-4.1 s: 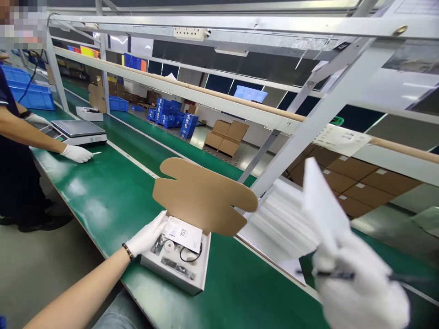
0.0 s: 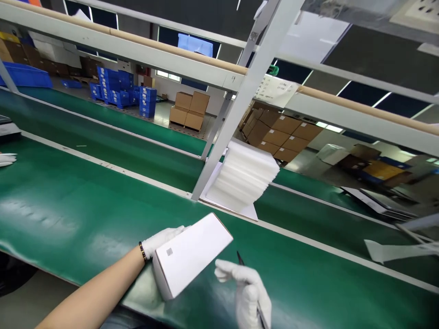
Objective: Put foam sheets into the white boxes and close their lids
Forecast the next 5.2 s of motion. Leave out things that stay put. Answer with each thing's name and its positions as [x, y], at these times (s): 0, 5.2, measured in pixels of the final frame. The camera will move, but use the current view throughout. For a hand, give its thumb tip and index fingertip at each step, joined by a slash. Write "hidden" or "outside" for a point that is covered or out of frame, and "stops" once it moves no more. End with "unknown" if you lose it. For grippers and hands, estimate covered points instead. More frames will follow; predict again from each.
black pen: [252, 289] [216, 244]
right hand: [248, 283]/[231, 270] [258, 236]/[261, 232]

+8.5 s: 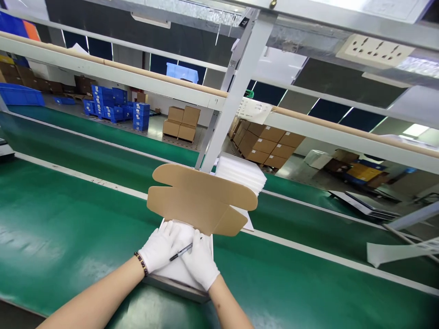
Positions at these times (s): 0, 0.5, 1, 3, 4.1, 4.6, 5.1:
white cardboard box: [182, 260] [184, 257] [188, 270] [187, 277] [195, 278] [195, 278] hidden
black pen: [182, 251] [274, 227] [256, 269] hidden [241, 241] [241, 240] [144, 302]
right hand: [183, 247]/[190, 234] [267, 212]/[254, 216] [236, 252]/[231, 263] unknown

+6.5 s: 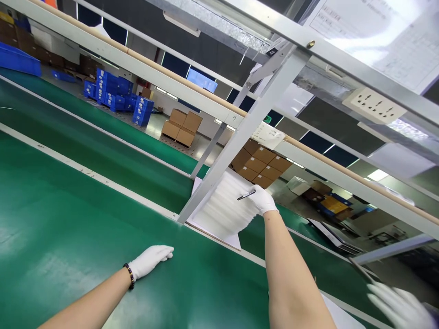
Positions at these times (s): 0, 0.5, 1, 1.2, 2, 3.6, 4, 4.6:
white cardboard box: hidden hidden hidden hidden hidden [127, 276] [151, 291] [152, 298]
white foam sheet: hidden [239, 181] [290, 228] [209, 249] [186, 250] hidden [159, 273] [155, 291]
black pen: [247, 195] [243, 195] [278, 281] [208, 298] [191, 300] hidden outside [166, 294]
left hand: [173, 249]/[175, 252] [172, 249]/[174, 252] [171, 247]/[173, 249] [173, 253]/[174, 259] [192, 312]/[183, 323] [139, 268]/[142, 250] [149, 239]/[156, 241] [155, 281]/[162, 251]
right hand: [242, 193]/[248, 194] [249, 195]/[248, 192] [273, 252]/[280, 262] [214, 280]/[215, 284] [197, 285]/[197, 275] unknown

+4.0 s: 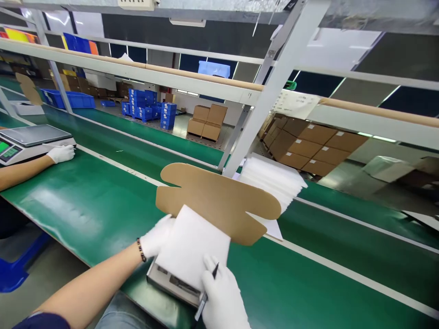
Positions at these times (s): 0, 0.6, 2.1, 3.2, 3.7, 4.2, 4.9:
white cardboard box: [187, 258] [189, 262] [199, 266] [210, 235] [208, 209] [203, 254] [218, 280]
white foam sheet: [193, 247] [190, 260] hidden hidden hidden hidden hidden
black pen: [207, 292] [201, 264] hidden [251, 276] [240, 218] [247, 271] [286, 252]
left hand: [180, 217]/[187, 220] [190, 251]/[193, 229] [182, 239]/[186, 230] [183, 225]/[186, 212] [192, 194]/[191, 187] [182, 230]/[180, 210] [211, 243]/[205, 264]
right hand: [209, 288]/[199, 270] [195, 261]/[203, 246] unknown

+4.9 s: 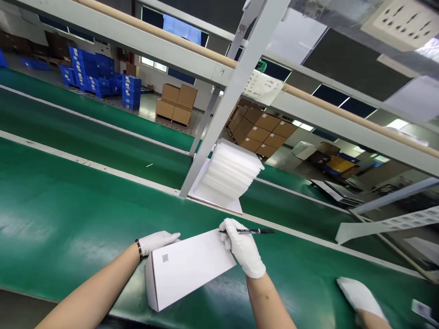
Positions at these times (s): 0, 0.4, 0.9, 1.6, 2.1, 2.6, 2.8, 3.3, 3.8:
white cardboard box: [191, 270] [189, 268] [190, 265] [211, 256] [349, 275] hidden hidden hidden hidden
white foam sheet: hidden hidden hidden hidden hidden [235, 148] [237, 149] [201, 220] hidden
black pen: [248, 231] [242, 230] [241, 228] [165, 281] [271, 201] [243, 160] [243, 163] [205, 262] hidden
left hand: [183, 234]/[178, 254] [183, 233]/[183, 251] [182, 233]/[184, 246] [175, 225]/[179, 230] [179, 227]/[183, 231] [176, 223]/[180, 229] stops
right hand: [225, 218]/[222, 231] [219, 221]/[224, 238] [221, 219]/[224, 235] [171, 275]/[170, 252] [261, 184]/[257, 179] [236, 162]/[243, 159] [246, 158]/[247, 158] [211, 240]/[212, 248] unknown

